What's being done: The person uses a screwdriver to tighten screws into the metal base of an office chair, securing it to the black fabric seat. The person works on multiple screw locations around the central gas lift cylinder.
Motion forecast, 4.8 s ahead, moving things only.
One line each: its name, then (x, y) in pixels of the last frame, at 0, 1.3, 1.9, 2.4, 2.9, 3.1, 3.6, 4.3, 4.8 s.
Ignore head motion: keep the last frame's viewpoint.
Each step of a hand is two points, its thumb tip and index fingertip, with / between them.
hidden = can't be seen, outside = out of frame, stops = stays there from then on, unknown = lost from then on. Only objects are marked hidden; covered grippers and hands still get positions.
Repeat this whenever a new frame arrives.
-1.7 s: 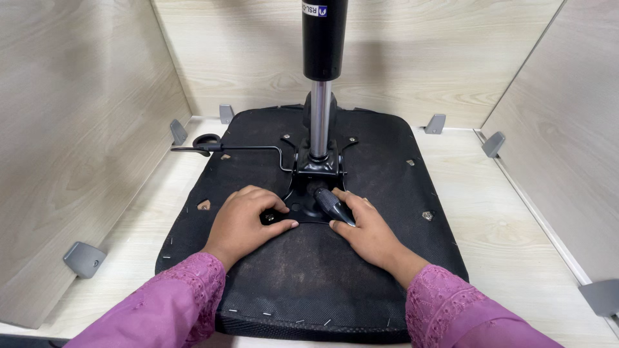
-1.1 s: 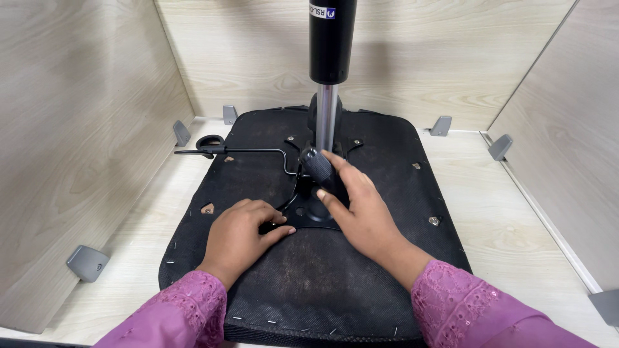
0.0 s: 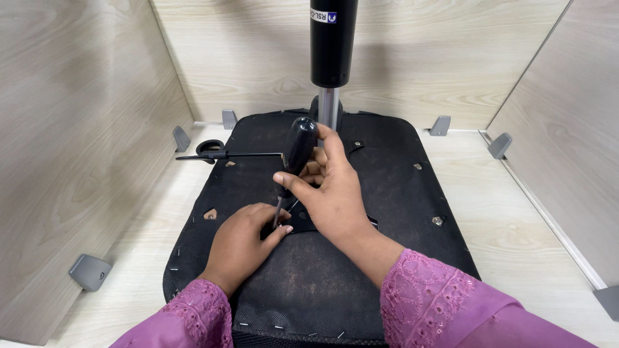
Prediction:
black-handled screwdriver: (293, 168) (279, 168) (285, 165) (278, 165) (273, 166) (274, 166) (272, 167) (262, 173) (266, 168)
left hand: (287, 230)/(284, 220) (278, 226)/(276, 220) (280, 227)/(274, 220) (280, 225)/(274, 219) (281, 226)/(272, 220) (282, 225)/(275, 223) (282, 225)/(272, 224) stops
right hand: (279, 177)/(306, 127) (274, 176)/(272, 105) (280, 136)/(274, 106) (261, 132)/(272, 113) (254, 134)/(264, 115) (264, 127)/(264, 112) (256, 127)/(259, 119) (238, 138)/(245, 129) (243, 145)/(255, 114)

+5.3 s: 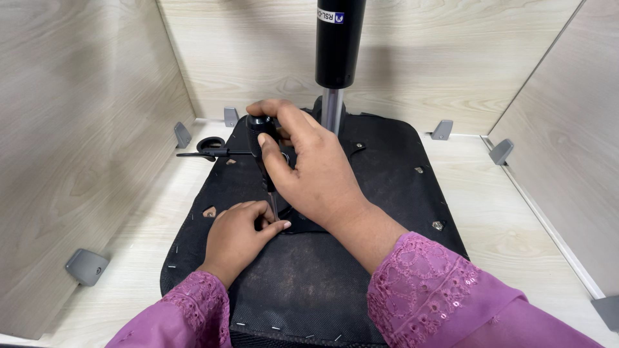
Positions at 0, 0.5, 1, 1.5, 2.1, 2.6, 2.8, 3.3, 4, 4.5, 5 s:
black-handled screwdriver: (266, 168) (278, 163) (273, 167) (279, 164) (276, 163) (268, 166) (267, 170) (272, 167) (273, 163) (269, 168) (268, 172)
left hand: (288, 226)/(265, 232) (287, 221)/(278, 215) (286, 220)/(276, 221) (285, 221)/(277, 220) (284, 223)/(277, 219) (284, 222)/(277, 221) (285, 224)/(279, 220) (283, 223)/(279, 219) (283, 222)/(279, 219) (285, 223)/(281, 216) (280, 210)/(286, 208)
right hand: (260, 139)/(254, 112) (267, 127)/(276, 109) (250, 141)/(263, 122) (264, 129)/(279, 112) (254, 137)/(269, 111) (254, 137)/(248, 112) (242, 137)/(244, 118) (251, 127)/(252, 116) (258, 118)/(256, 101) (254, 124)/(244, 112) (229, 137)/(240, 116)

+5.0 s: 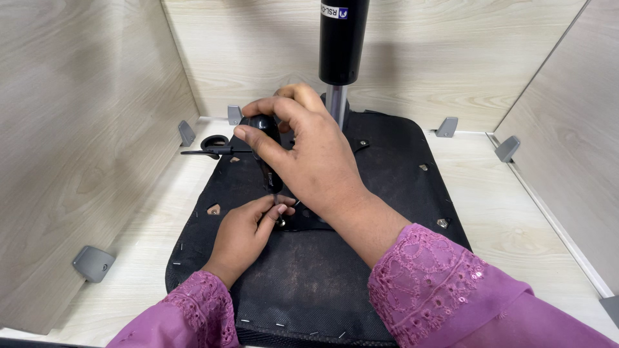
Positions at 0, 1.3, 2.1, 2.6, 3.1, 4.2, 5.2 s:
black-handled screwdriver: (271, 170) (274, 163) (270, 166) (273, 167) (282, 162) (277, 165) (274, 163)
left hand: (283, 208)/(290, 206) (299, 162)/(284, 143) (293, 142)/(278, 118) (251, 134)/(282, 120) (285, 144)/(285, 130) (294, 152)/(267, 109) (283, 144)/(268, 119)
right hand: (231, 134)/(242, 113) (266, 128)/(253, 106) (256, 122)/(246, 107) (259, 127)/(249, 114) (265, 115)/(268, 87) (248, 126)/(255, 120) (262, 123)/(270, 101)

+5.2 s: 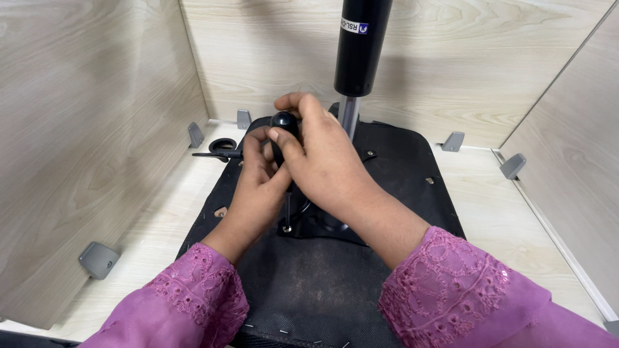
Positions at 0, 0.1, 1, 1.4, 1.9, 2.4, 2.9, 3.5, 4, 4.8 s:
black-handled screwdriver: (285, 170) (280, 170) (280, 172) (281, 172) (283, 173) (278, 170) (280, 172) (280, 172) (270, 175) (279, 174)
left hand: (295, 152)/(281, 127) (294, 152)/(274, 133) (289, 154)/(282, 136) (264, 141)/(300, 141) (289, 150)/(284, 128) (260, 137)/(301, 146) (292, 147)/(282, 124) (275, 149)/(280, 133) (256, 153)/(271, 127) (269, 153)/(278, 131)
right hand: (277, 131)/(286, 110) (265, 130)/(265, 107) (266, 134)/(262, 122) (261, 133)/(266, 104) (264, 132)/(260, 126) (265, 130)/(259, 114) (260, 133)/(263, 125) (257, 130)/(255, 117) (243, 140)/(247, 119) (261, 141)/(261, 132)

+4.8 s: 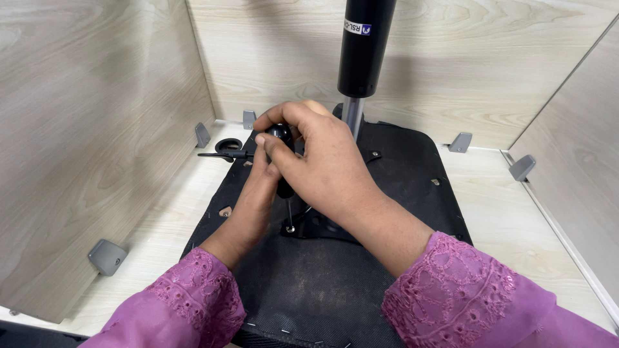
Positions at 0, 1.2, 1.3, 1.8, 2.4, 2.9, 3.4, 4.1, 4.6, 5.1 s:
left hand: (274, 154)/(283, 133) (282, 156)/(292, 130) (290, 158)/(294, 136) (286, 151)/(293, 133) (284, 154)/(283, 125) (297, 160)/(283, 123) (295, 161)/(286, 127) (271, 151)/(283, 129) (300, 161)/(283, 136) (270, 136)/(298, 131)
right hand: (266, 142)/(266, 133) (252, 145)/(257, 125) (261, 141)/(262, 126) (274, 118)/(270, 106) (280, 131)/(277, 109) (262, 133)/(260, 121) (264, 128)/(273, 119) (270, 130)/(270, 120) (284, 131)/(275, 113) (281, 126)/(280, 119)

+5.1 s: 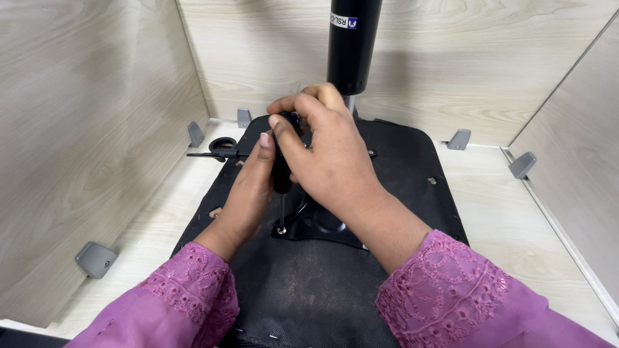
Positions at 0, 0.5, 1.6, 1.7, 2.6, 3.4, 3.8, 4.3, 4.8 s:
left hand: (263, 134)/(294, 127) (293, 146)/(279, 117) (289, 161)/(284, 136) (286, 161)/(285, 134) (290, 192)/(286, 191) (291, 203)/(285, 191) (295, 229)/(284, 215) (293, 232)/(287, 216) (296, 231)/(289, 219)
right hand: (274, 123)/(274, 116) (272, 126)/(269, 119) (276, 127)/(264, 99) (268, 143)/(262, 103) (265, 173)/(277, 107) (272, 178)/(286, 166) (284, 178)/(303, 121) (278, 178)/(297, 149) (277, 170)/(296, 161)

